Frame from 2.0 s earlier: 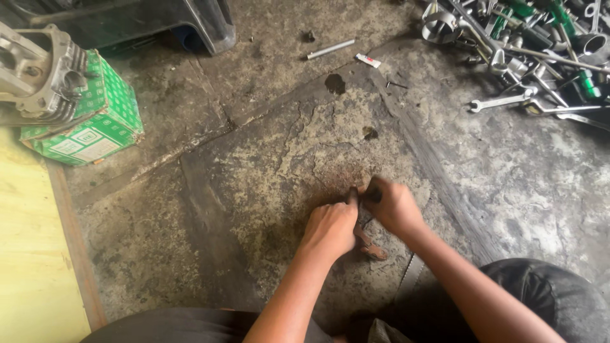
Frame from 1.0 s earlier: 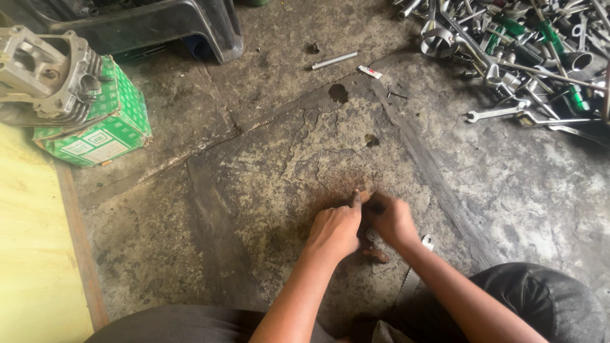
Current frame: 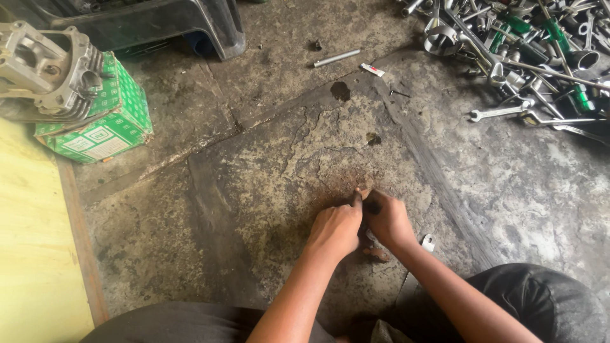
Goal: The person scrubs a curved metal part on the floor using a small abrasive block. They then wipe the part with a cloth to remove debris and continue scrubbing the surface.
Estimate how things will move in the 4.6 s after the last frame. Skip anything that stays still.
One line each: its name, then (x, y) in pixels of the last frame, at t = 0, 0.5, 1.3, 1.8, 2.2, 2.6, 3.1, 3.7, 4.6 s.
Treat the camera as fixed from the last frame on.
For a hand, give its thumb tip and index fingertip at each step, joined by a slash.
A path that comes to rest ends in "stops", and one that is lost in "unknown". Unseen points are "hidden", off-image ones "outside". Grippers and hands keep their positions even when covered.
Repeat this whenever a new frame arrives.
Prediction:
rusty curved brake shoe: (365, 236) (366, 238) (363, 236) (361, 226) (360, 186) (357, 173) (354, 177) (352, 177) (350, 198)
small dark abrasive piece: (372, 205) (375, 196) (419, 160) (423, 147) (429, 141) (431, 138) (429, 139) (430, 141) (392, 171)
left hand: (347, 233)/(355, 190) (350, 236)/(355, 190) (358, 243)/(350, 197) (352, 207)/(347, 204) (356, 189)/(349, 188) (347, 185)/(349, 159) (347, 184)/(349, 159) (347, 186)/(348, 161) (346, 163)/(352, 160)
right hand: (365, 202)/(369, 199) (364, 197)/(368, 196) (404, 165)/(408, 161) (408, 149)/(412, 150) (414, 142)/(418, 144) (415, 139)/(421, 141) (414, 141)/(419, 142) (414, 141)/(418, 142) (387, 176)/(382, 173)

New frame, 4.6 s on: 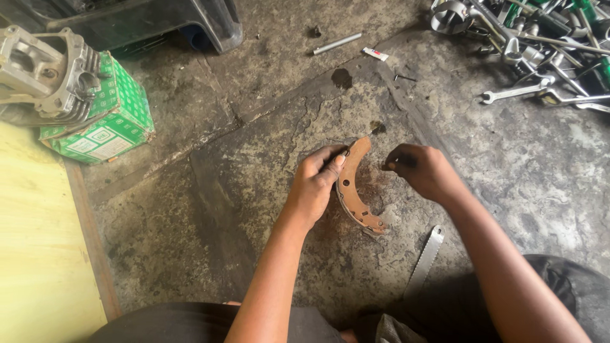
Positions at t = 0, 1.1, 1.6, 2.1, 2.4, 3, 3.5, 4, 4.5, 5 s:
rusty curved brake shoe: (349, 192) (338, 205) (339, 203) (335, 192) (332, 194) (339, 200) (338, 198) (335, 197) (351, 228) (362, 243)
small dark abrasive piece: (398, 161) (410, 152) (402, 159) (350, 214) (345, 219) (348, 226) (376, 215) (404, 205) hidden hidden
grey cloth rag: (397, 330) (397, 330) (397, 330) (397, 330) (397, 330) (397, 330) (397, 330) (409, 298) (422, 263) (443, 249)
left hand: (343, 156)/(352, 151) (343, 171)/(354, 174) (339, 174)/(354, 169) (328, 155)/(344, 163) (326, 157)/(348, 159) (337, 162)/(353, 167) (334, 171)/(357, 165) (329, 171)/(351, 164) (365, 190)/(392, 194) (384, 228)/(404, 223)
right hand: (393, 167)/(388, 164) (413, 155)/(406, 152) (404, 164)/(398, 164) (352, 225)/(354, 232) (347, 229)/(351, 233) (348, 228)/(348, 231) (394, 219)/(393, 202) outside (422, 213)/(413, 216) (450, 185)/(426, 180)

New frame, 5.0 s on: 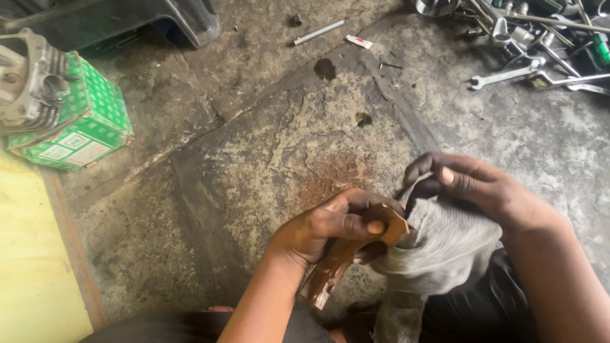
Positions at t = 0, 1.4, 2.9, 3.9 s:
rusty curved brake shoe: (347, 248) (335, 224) (348, 231) (371, 232)
grey cloth rag: (438, 246) (401, 230) (398, 244) (419, 211)
left hand: (368, 232)/(392, 225) (352, 195)/(368, 177) (382, 205)/(385, 203) (399, 187)/(394, 200)
right hand: (443, 179)/(420, 173) (444, 224)/(451, 223) (438, 190)/(415, 188) (463, 146)/(459, 153)

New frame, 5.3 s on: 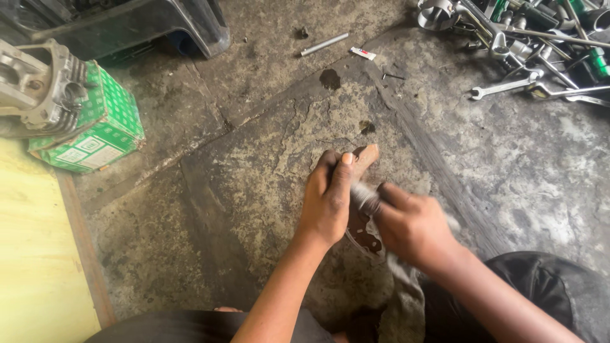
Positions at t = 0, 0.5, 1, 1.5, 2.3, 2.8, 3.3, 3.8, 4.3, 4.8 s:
rusty curved brake shoe: (355, 200) (353, 213) (350, 199) (349, 211) (346, 202) (349, 198) (341, 208) (329, 209) (322, 224) (322, 204)
grey cloth rag: (396, 257) (393, 249) (394, 266) (391, 243) (381, 228) (386, 242) (390, 244) (391, 271) (383, 270) (391, 270)
left hand: (347, 156)/(350, 177) (345, 158)/(345, 180) (343, 156)/(346, 174) (340, 156)/(348, 174) (338, 152)/(344, 170) (344, 155)/(347, 172) (340, 156)/(344, 176) (345, 165)/(342, 181) (345, 169)/(345, 187) (327, 150)/(330, 164)
right hand: (387, 197)/(382, 200) (392, 181)/(389, 183) (378, 205)/(369, 201) (384, 193)/(375, 184) (372, 193)/(365, 188) (374, 201)/(374, 197) (379, 196)/(363, 189) (369, 243)/(362, 237) (366, 233)/(365, 232) (393, 248)/(363, 249)

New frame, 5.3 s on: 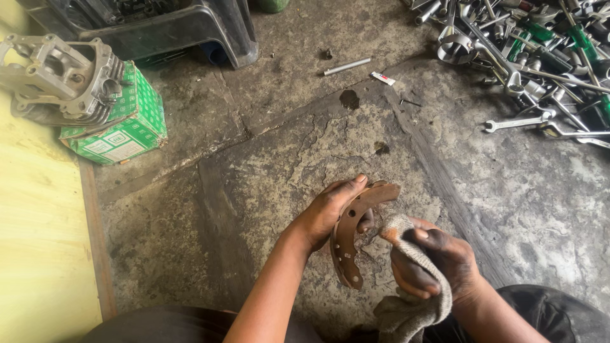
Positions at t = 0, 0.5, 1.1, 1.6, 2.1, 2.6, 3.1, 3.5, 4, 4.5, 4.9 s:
rusty curved brake shoe: (347, 229) (345, 226) (358, 214) (364, 204) (365, 194) (373, 199) (359, 207) (358, 198) (348, 197) (347, 204) (355, 221)
grey cloth rag: (415, 286) (390, 240) (389, 230) (377, 234) (384, 232) (395, 232) (414, 230) (375, 253) (386, 257) (410, 248) (437, 242)
left hand: (363, 174)/(381, 203) (355, 177)/(357, 185) (350, 167)/(358, 167) (359, 174)/(365, 180) (351, 175)/(362, 175) (364, 174)/(367, 177) (339, 170)/(372, 162) (346, 167)/(370, 177) (337, 162)/(349, 175) (330, 159)/(350, 171) (348, 172)/(383, 180)
right hand: (423, 234)/(397, 240) (430, 226)/(430, 225) (413, 220)/(405, 215) (389, 244)/(374, 219) (393, 235)/(381, 207) (412, 224)/(402, 190) (448, 221)/(421, 188) (390, 265)/(376, 243) (404, 247)/(380, 231) (463, 232)/(422, 200) (508, 228)/(455, 186)

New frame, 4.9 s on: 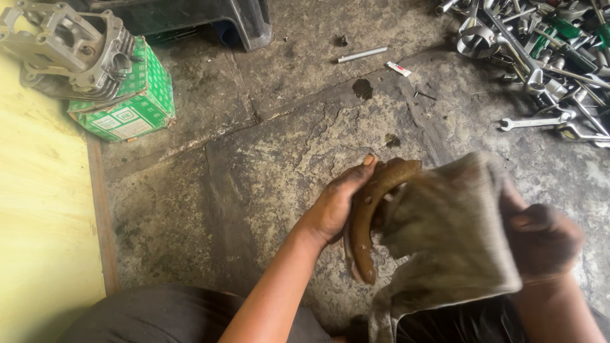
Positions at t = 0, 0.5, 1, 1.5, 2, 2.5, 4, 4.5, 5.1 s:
rusty curved brake shoe: (364, 212) (346, 193) (365, 207) (359, 203) (351, 196) (348, 193) (340, 185) (371, 208) (377, 214)
grey cloth rag: (448, 238) (415, 246) (392, 239) (390, 249) (415, 267) (404, 249) (559, 236) (376, 256) (387, 250)
left hand: (362, 161)/(396, 172) (336, 138)/(374, 160) (366, 157)/(405, 183) (357, 150)/(397, 179) (346, 141)/(383, 169) (342, 143)/(377, 166) (327, 137)/(364, 154) (365, 161)/(398, 181) (366, 165)/(400, 187)
right hand: (525, 229)/(471, 183) (459, 236)/(438, 238) (399, 245)/(401, 236) (394, 272)/(389, 273) (467, 271)/(438, 242) (433, 250)/(403, 238) (567, 222)/(561, 208) (379, 239)/(368, 228) (376, 243)/(366, 236)

